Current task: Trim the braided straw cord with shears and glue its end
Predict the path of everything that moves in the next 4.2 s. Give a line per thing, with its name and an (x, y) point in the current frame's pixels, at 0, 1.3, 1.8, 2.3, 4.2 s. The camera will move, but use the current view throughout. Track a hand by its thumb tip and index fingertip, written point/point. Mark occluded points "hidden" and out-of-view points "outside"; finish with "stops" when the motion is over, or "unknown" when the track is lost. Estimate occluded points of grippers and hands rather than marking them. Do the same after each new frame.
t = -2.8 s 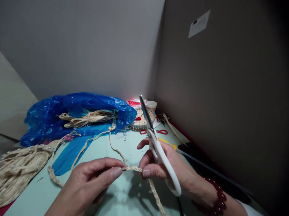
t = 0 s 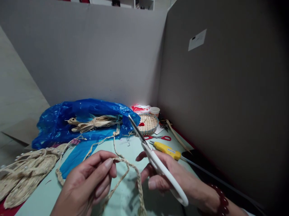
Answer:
white-handled shears: (153, 156) (151, 157) (152, 154) (155, 150) (135, 176)
braided straw cord: (122, 160) (135, 167) (137, 179) (140, 176) (115, 172)
left hand: (119, 158)/(116, 156) (113, 163)/(122, 143) (125, 183)/(140, 179) (144, 176)/(143, 190) (117, 164)/(118, 174)
right hand: (146, 186)/(139, 161) (145, 189)/(140, 164) (145, 182)/(142, 156) (142, 174)/(146, 153) outside/(131, 178)

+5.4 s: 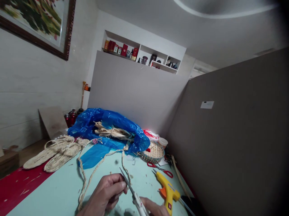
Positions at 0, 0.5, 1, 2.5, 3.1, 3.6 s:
white-handled shears: hidden (155, 184) (157, 171) (140, 180) stops
braided straw cord: (126, 177) (128, 182) (129, 187) (105, 207) (94, 211) (126, 199)

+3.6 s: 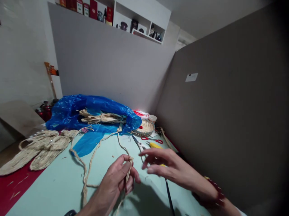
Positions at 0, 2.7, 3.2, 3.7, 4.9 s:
braided straw cord: (129, 169) hidden (137, 160) (137, 162) (134, 167)
right hand: (146, 173)/(138, 158) (141, 153)/(141, 156) (138, 160)/(133, 165) stops

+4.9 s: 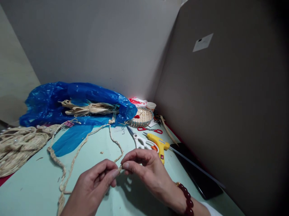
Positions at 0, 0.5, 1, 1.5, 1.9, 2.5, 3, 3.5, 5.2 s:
braided straw cord: (120, 170) (121, 169) (120, 166) (115, 161) (116, 163) (117, 167) (116, 164) (116, 165) (105, 161)
yellow hot glue gun: (158, 144) (158, 144) (158, 144) (160, 143) (159, 148) (171, 152) (182, 165) (173, 152) (113, 146)
left hand: (120, 168)/(118, 177) (121, 168)/(119, 177) (120, 165)/(118, 169) (112, 160)/(111, 160) (116, 163)/(116, 165) (117, 164)/(117, 167) (116, 165)/(115, 166) (116, 164)/(115, 165) (109, 157)/(111, 145)
right hand: (123, 163)/(120, 167) (126, 163)/(124, 162) (159, 134)/(155, 134) (159, 153)/(163, 150) (165, 158)/(165, 152) (169, 162)/(163, 156) (179, 191)/(175, 182) (171, 170)/(167, 161) (119, 158)/(115, 159)

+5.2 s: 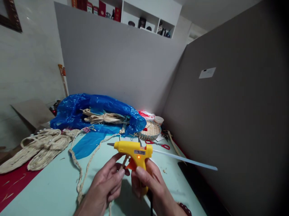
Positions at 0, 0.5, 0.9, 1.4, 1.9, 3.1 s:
braided straw cord: (122, 167) (115, 198) (114, 194) (118, 193) (116, 197) (113, 201)
yellow hot glue gun: (136, 154) (123, 166) (121, 163) (124, 168) stops
left hand: (127, 164)/(125, 154) (128, 171)/(129, 160) (126, 167)/(126, 167) (130, 171)/(130, 166) (129, 172)/(130, 167) (130, 171)/(131, 170)
right hand: (137, 165)/(130, 167) (133, 190)/(132, 169) (149, 174)/(146, 160) (159, 172)/(149, 166) (157, 171)/(153, 182) (153, 173)/(146, 175)

